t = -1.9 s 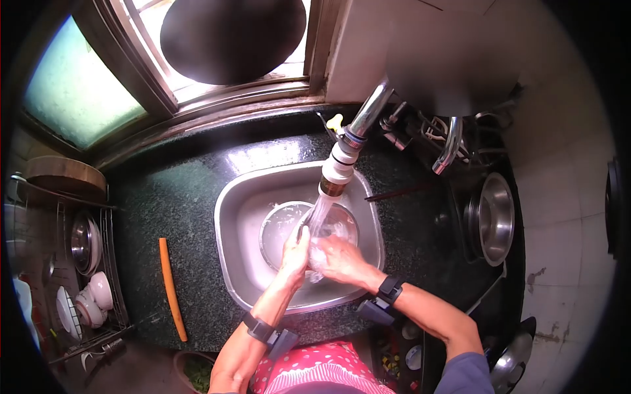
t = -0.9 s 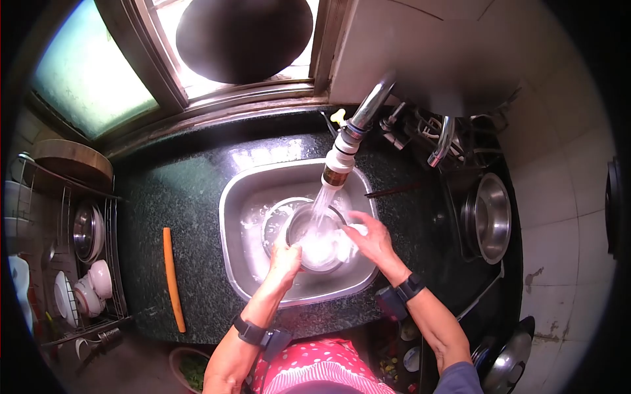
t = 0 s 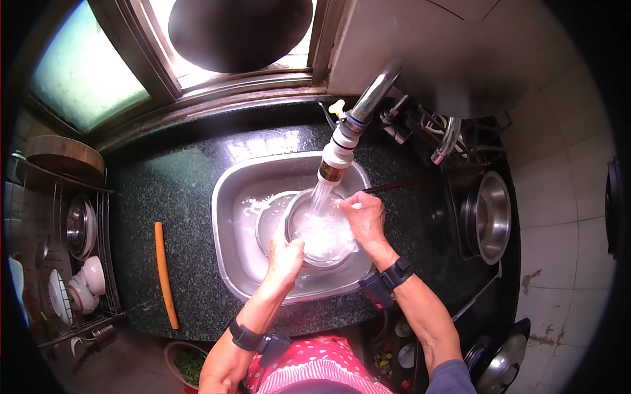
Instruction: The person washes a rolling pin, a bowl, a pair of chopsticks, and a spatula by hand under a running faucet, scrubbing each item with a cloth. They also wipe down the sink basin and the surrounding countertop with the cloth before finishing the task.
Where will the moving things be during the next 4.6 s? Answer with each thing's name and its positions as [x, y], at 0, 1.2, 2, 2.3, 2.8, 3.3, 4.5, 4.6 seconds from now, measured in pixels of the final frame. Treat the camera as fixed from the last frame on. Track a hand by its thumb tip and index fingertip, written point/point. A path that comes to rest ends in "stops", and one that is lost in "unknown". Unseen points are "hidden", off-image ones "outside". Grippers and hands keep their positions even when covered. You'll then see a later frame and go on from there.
small steel bowl: [320, 229] [306, 235] [323, 242] [319, 241] [316, 230] [315, 234] [305, 240] [308, 241]
white cloth: [355, 207] hidden [362, 222] [360, 228] [338, 257] [336, 260] [332, 265] [333, 267]
left hand: [301, 239]/[295, 208] [289, 249]/[288, 228] [303, 259]/[299, 223] [297, 263]/[295, 222] [296, 259]/[285, 215] [302, 266]/[286, 224] [297, 271]/[277, 230] [300, 272]/[280, 231]
right hand: [343, 205]/[347, 202] [339, 123]/[332, 123] [347, 219]/[351, 218] [344, 219]/[347, 219] [335, 235]/[333, 233] [327, 233]/[332, 233] [320, 231]/[327, 241] [320, 233]/[330, 245]

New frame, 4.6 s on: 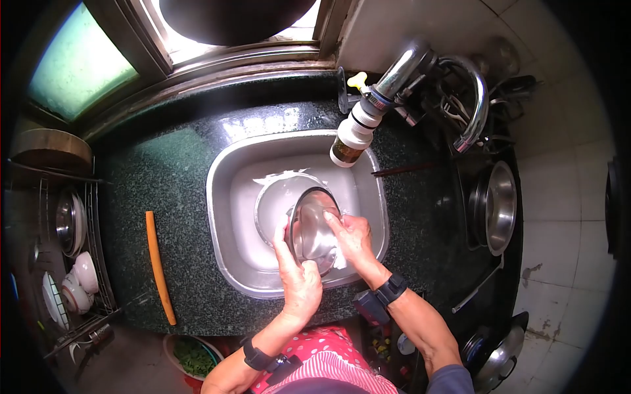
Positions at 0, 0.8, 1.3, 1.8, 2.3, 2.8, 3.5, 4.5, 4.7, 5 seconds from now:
small steel bowl: [314, 230] [313, 228] [315, 228] [319, 232] [320, 233] [320, 233] [332, 215] [299, 201] [301, 214] [298, 236]
white cloth: [340, 256] [357, 244] [352, 241] [352, 247] [353, 248] [360, 239] [304, 206] [302, 226] [299, 187] [312, 202]
left hand: [307, 265]/[285, 220] [300, 254]/[297, 230] [307, 257]/[292, 229] [307, 261]/[293, 227] [311, 261]/[296, 230] [308, 259]/[296, 228] [295, 220]/[303, 209] [310, 233]/[319, 233] [306, 237]/[310, 243] [315, 267]/[319, 269]
right hand: [327, 220]/[337, 232] [342, 214]/[347, 210] [343, 211]/[347, 206] [342, 221]/[344, 217] [343, 218]/[345, 217] [351, 203]/[358, 212] [306, 210]/[309, 200] [295, 255]/[287, 246] [282, 209]/[284, 197] [305, 184]/[310, 187]

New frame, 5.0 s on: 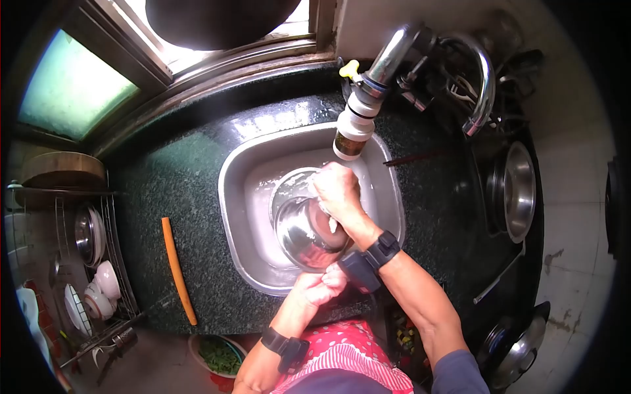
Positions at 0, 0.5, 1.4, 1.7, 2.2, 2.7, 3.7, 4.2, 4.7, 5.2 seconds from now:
small steel bowl: [312, 232] [312, 226] [310, 228] [312, 224] [296, 220] [294, 217] [287, 224] [285, 227] [285, 231] [274, 232]
white cloth: [323, 197] [344, 199] [317, 225] [337, 221] [336, 245] [335, 244] [340, 232] [330, 229] [336, 227] [324, 225]
left hand: [329, 262]/[334, 265] [267, 225]/[292, 212] [296, 211]/[304, 213] [282, 208]/[292, 202] [290, 219]/[292, 215] [286, 220]/[291, 216] [248, 216]/[264, 203] [248, 220]/[267, 207] [238, 225]/[257, 211] [230, 230]/[249, 219]
right hand: [315, 179]/[320, 181] [336, 183]/[334, 182] [318, 234]/[314, 224] [329, 234]/[339, 217] [316, 240]/[324, 216] [321, 232]/[327, 216] [323, 238]/[325, 212] [297, 251]/[320, 216] [315, 249]/[325, 216] [302, 224]/[316, 213]

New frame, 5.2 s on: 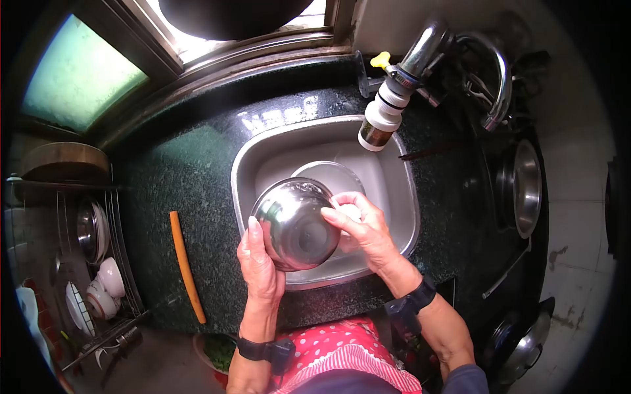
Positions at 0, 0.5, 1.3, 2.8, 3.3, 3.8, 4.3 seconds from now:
small steel bowl: [296, 224] [305, 238] [328, 223] [310, 232] [322, 254] [274, 238] [310, 235]
white cloth: [348, 217] [352, 218] [345, 186] [340, 199] [360, 217] [367, 221] [351, 193]
left hand: [250, 222]/[269, 211] [277, 245]/[277, 225] [334, 266]/[336, 255] [318, 271]/[318, 256] [309, 290]/[314, 275] [251, 237]/[260, 221] [302, 263]/[298, 231]
right hand: [327, 215]/[338, 205] [325, 237]/[345, 212] [333, 197]/[336, 193] [320, 201]/[314, 176] [334, 230]/[339, 226] [356, 196]/[351, 198] [340, 199]/[340, 196]

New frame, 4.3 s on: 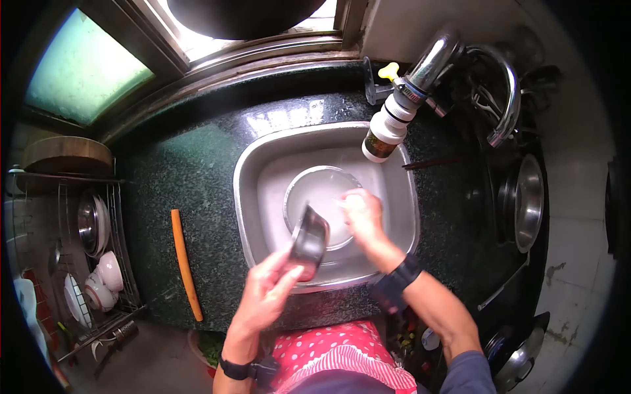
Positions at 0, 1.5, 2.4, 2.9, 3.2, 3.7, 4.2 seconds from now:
small steel bowl: [310, 242] [197, 198] stops
large steel bowl: [324, 207] [334, 209] [320, 241] [345, 267] [333, 254] [334, 259] [324, 254]
white cloth: [352, 200] [384, 248] [404, 271] [403, 297] [404, 340] [404, 321] [377, 255]
left hand: [300, 269]/[298, 238] [301, 235]/[288, 225] [288, 273]/[275, 238] [315, 283]/[297, 244] [295, 270]/[294, 238] [291, 273]/[300, 243] [289, 267]/[292, 239]
right hand: [341, 206]/[342, 203] [381, 227]/[379, 228] [411, 260]/[408, 244] [421, 285]/[410, 277] [418, 332]/[405, 321] [415, 322]/[417, 299] [402, 232]/[383, 240]

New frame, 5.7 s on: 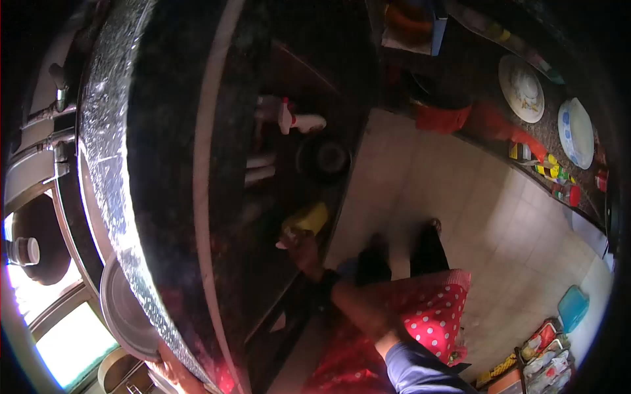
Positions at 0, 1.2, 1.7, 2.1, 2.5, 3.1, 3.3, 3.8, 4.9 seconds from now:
large steel bowl: hidden [151, 290] [109, 329] [84, 339] [82, 354] [92, 317] [88, 319] [92, 316] [81, 344]
white cloth: [289, 238] [315, 253] hidden [118, 384] [53, 299] [61, 304] [47, 293] [77, 359] [32, 282]
right hand: [291, 235]/[291, 228] [324, 236]/[323, 249] unknown

